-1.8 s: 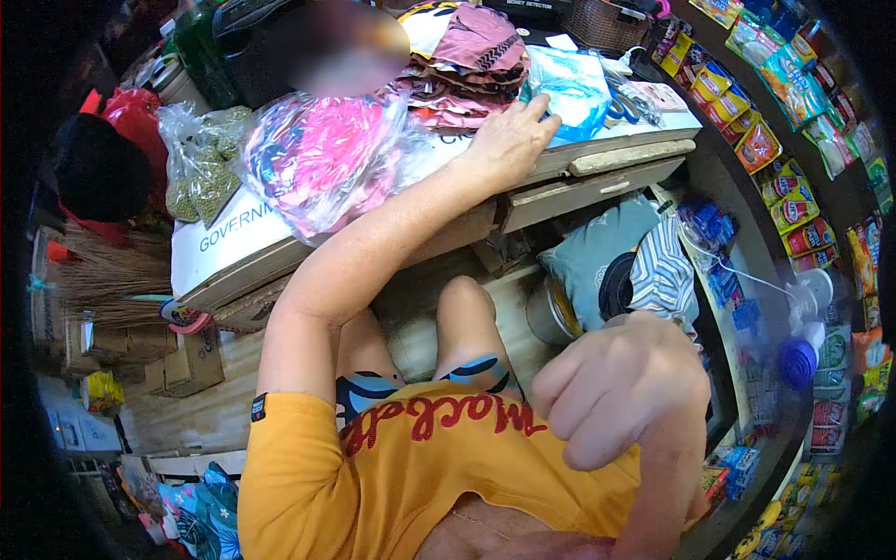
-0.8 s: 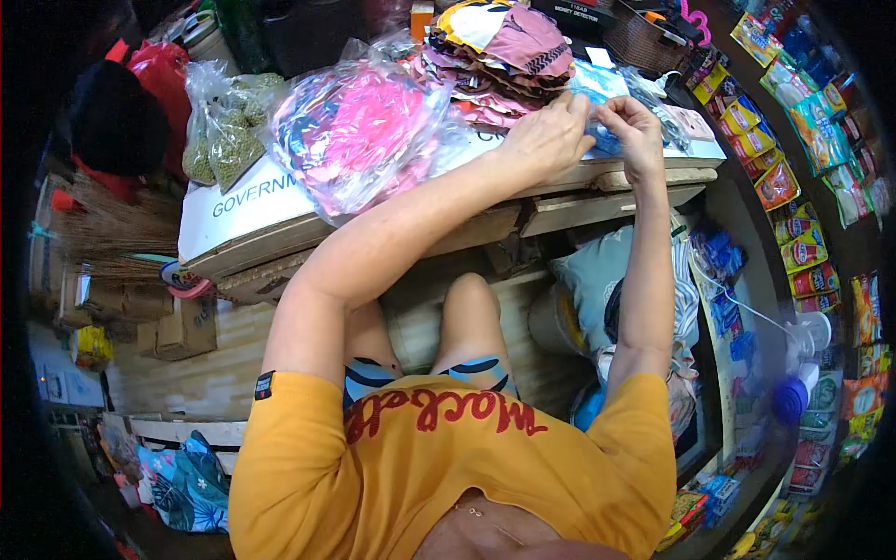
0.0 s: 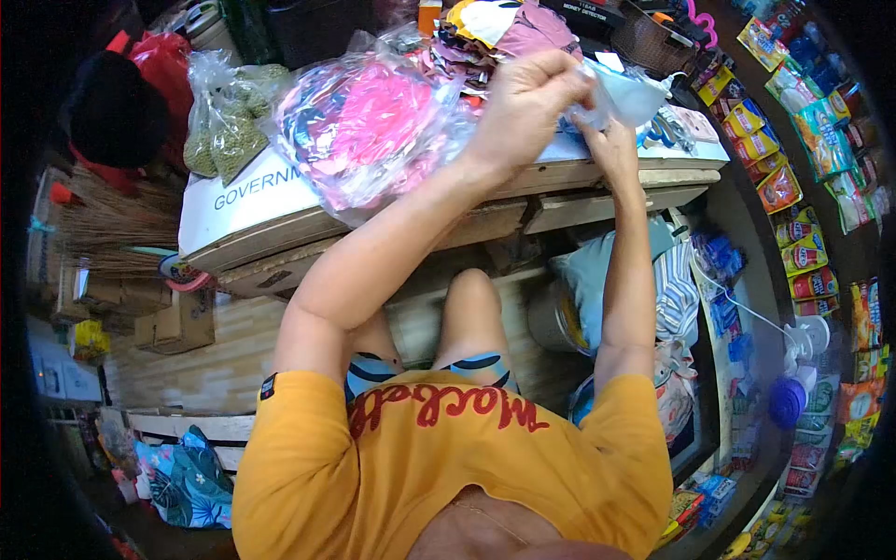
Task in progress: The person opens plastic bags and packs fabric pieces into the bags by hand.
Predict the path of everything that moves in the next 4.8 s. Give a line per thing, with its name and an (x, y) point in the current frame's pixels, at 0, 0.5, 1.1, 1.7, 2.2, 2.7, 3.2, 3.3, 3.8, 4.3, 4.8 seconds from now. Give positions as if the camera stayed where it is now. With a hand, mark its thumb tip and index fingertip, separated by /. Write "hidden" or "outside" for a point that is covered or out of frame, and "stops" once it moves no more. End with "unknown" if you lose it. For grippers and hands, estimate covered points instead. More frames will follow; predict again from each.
clear plastic bag: (620, 98) (459, 189) (332, 236) (294, 294) (275, 243) (268, 262) (278, 280) (275, 280) (274, 256) (268, 213) (288, 200)
left hand: (587, 78)/(595, 92) (441, 90)/(439, 89) (319, 155)/(304, 138) (250, 193)/(245, 187) (256, 189)/(252, 188) (225, 199)/(226, 193) (209, 189)/(188, 190) (221, 216)/(189, 227) (236, 226)/(240, 221) (199, 227)/(205, 199) (218, 233)/(219, 191)
right hand: (580, 117)/(587, 104) (522, 157)/(489, 135) (384, 183)/(373, 178) (331, 212)/(336, 220) (323, 214)/(329, 213) (318, 217)/(323, 222) (309, 222)/(317, 227) (305, 226)/(313, 227) (306, 226)/(331, 234) (342, 182)/(370, 180) (499, 30)/(505, 24)

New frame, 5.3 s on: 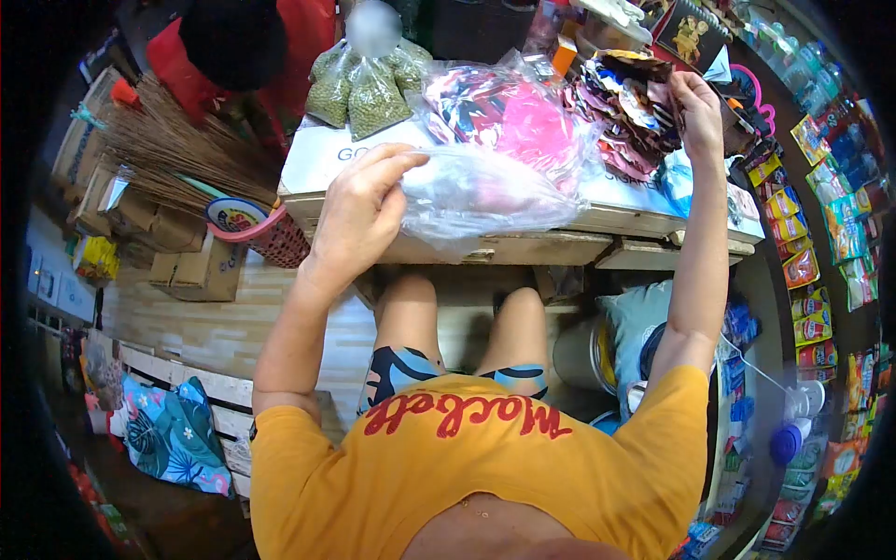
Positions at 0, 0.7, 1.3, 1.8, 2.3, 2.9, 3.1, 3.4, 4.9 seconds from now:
clear plastic bag: (483, 196) (493, 246) (456, 246) (453, 251) (453, 250) (464, 252) (459, 245) (420, 249) (450, 260)
yellow, white and pink round fabric piece: (647, 81) (525, 116) (490, 147) (491, 149) (492, 149) (446, 157) (455, 192) (489, 157) (487, 267)
round floral fabric piece with blue patch: hidden hidden (601, 73) (615, 76) (672, 60) (526, 106) (495, 133) (500, 134) (490, 264)
left hand: (388, 182)/(416, 161) (472, 181)/(478, 156) (448, 168)/(463, 165) (455, 173)/(464, 164) (456, 176)/(467, 167) (450, 176)/(468, 174) (417, 145)/(452, 147) (485, 173)/(483, 168) (442, 229)/(476, 178)
right hand: (672, 72)/(665, 73) (609, 39)/(576, 38) (606, 97)/(612, 75) (628, 93)/(633, 92) (727, 41)/(719, 35) (554, 40)/(547, 47) (517, 73)/(515, 76) (521, 128)/(520, 61) (501, 263)/(493, 221)

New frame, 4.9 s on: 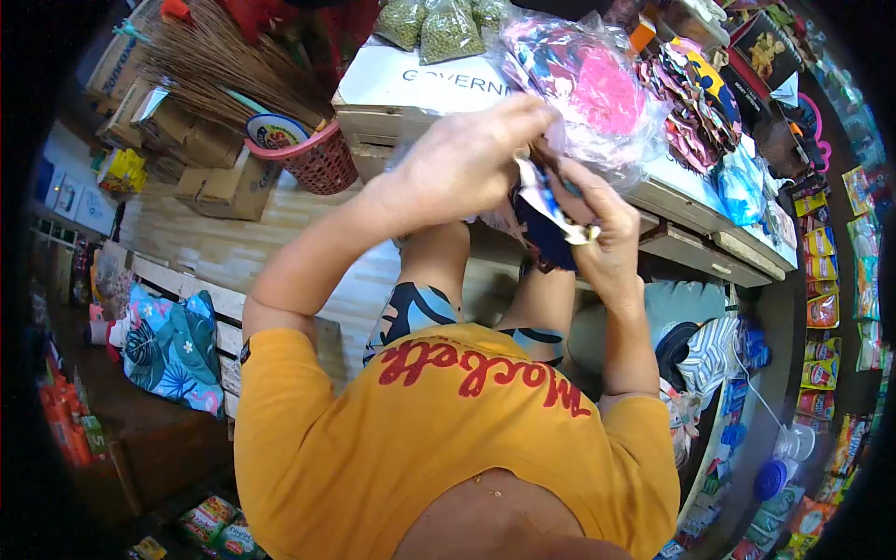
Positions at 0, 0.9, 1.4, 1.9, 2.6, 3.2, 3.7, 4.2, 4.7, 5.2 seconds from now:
clear plastic bag: (497, 203) (642, 160) (601, 139) (587, 128) (571, 90) stops
round floral fabric piece with blue patch: (549, 207) (639, 123) (605, 85) (581, 61) stops
left hand: (509, 159)/(554, 115) (614, 290)/(662, 274) (636, 92)/(663, 54) (635, 105)/(636, 64) (683, 166)/(707, 134) (727, 197)/(723, 194) (736, 205)/(729, 190) (746, 190)/(738, 184) stops
right hand: (560, 208)/(563, 162) (634, 140)/(610, 117) (638, 48)/(612, 32) (681, 129)/(682, 121) (728, 187)/(728, 188) (737, 205)/(735, 204) (744, 200)/(743, 203) (744, 210)/(749, 207) (749, 200)/(751, 200) (756, 208)/(757, 209)

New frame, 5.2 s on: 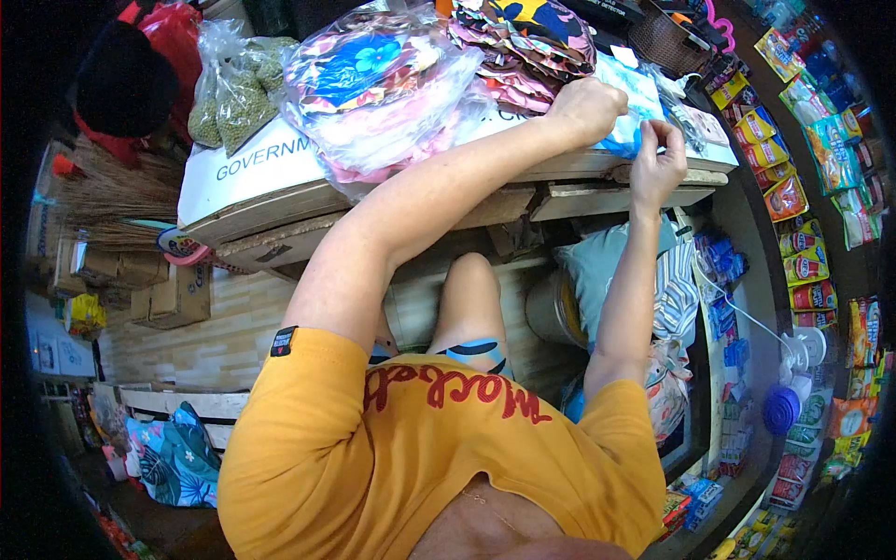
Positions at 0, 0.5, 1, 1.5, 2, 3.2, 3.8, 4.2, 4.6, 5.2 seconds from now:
clear plastic bag: hidden hidden hidden hidden hidden (451, 182) (366, 238) (320, 248) (308, 262) (298, 226)
left hand: (620, 112)/(617, 110) (629, 119)/(618, 117) (623, 125)/(616, 124) (620, 112)/(623, 99) (630, 132)/(639, 118) (426, 90)/(433, 84) (355, 180)/(361, 170) (297, 177)/(297, 171) (294, 230)/(292, 205) (210, 236)/(216, 229)
right hand: (645, 124)/(648, 123) (623, 130)/(623, 130) (637, 131)/(633, 133) (636, 141)/(639, 136) (609, 127)/(615, 123) (605, 114)/(609, 118) (418, 198)/(408, 182) (374, 198)/(372, 201) (369, 180)/(371, 192) (433, 151)/(436, 152)

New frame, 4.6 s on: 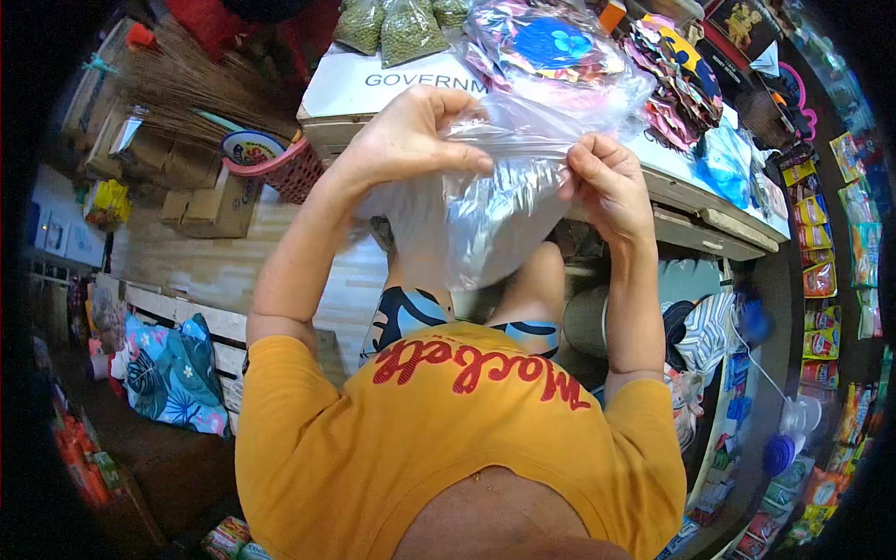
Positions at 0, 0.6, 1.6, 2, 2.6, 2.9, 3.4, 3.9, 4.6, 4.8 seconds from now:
clear plastic bag: (483, 196) (475, 159) (456, 123) (461, 123) (442, 120) (439, 132) (465, 158) (505, 165) (517, 153) (506, 139)
left hand: (483, 160)/(482, 137) (365, 132)/(371, 128) (325, 69)/(332, 71) (330, 49)/(310, 38) (534, 143)/(511, 114) (549, 152)/(539, 143) (525, 141)/(528, 143) (518, 146)/(516, 145) (442, 143)/(439, 146) (397, 122)/(419, 100)
right hand: (578, 147)/(571, 157) (615, 146)/(618, 148) (598, 126)/(594, 130) (598, 133)/(594, 140) (566, 134)/(563, 133) (570, 134)/(554, 141) (572, 137)/(570, 148) (576, 154)/(574, 158) (598, 144)/(626, 152) (593, 140)/(614, 139)

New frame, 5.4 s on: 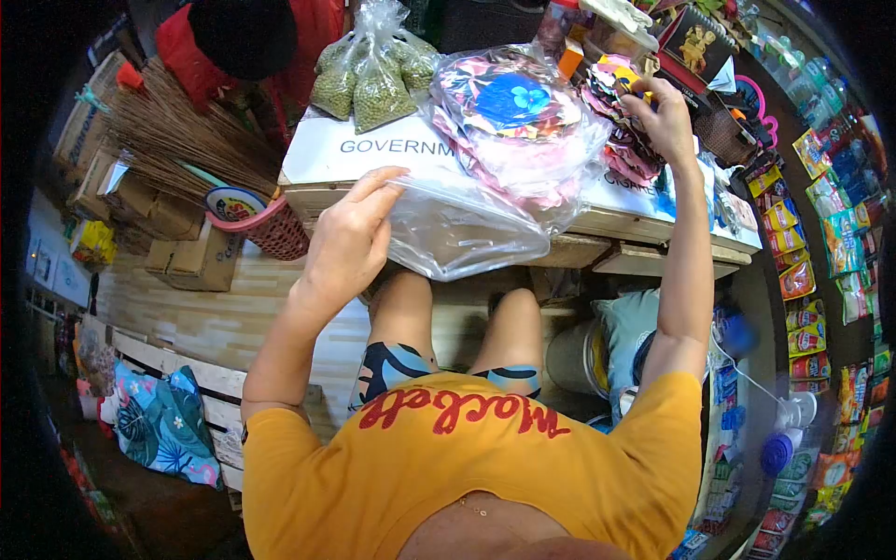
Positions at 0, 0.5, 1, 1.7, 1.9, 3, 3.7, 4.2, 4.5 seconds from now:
clear plastic bag: (462, 228) (461, 267) (529, 192) (459, 307) (456, 310) (385, 271) (454, 260) (446, 193) (485, 226)
yellow, navy and pink fabric piece with dark floral back: (630, 84) (670, 87) (548, 76) (547, 96) (422, 185) (552, 178) (508, 267) (576, 249) (609, 136)
yellow, white and pink round fabric piece: hidden hidden hidden (458, 213) (460, 256) (548, 221) (504, 273) (572, 257) (596, 145)
left hand: (379, 215)/(401, 188) (405, 233)/(420, 217) (471, 158)/(508, 141) (431, 239)/(439, 220) (410, 224)/(425, 197) (381, 245)/(407, 214) (457, 238)/(493, 208) (371, 180)/(422, 148) (430, 183)/(462, 145)
right hand: (631, 97)/(635, 90) (712, 69)/(704, 67) (651, 59)/(636, 53) (624, 71)/(610, 68) (473, 215)/(474, 215) (592, 209)/(605, 165) (534, 263)/(508, 240) (599, 268)/(592, 212) (681, 180)/(702, 158)

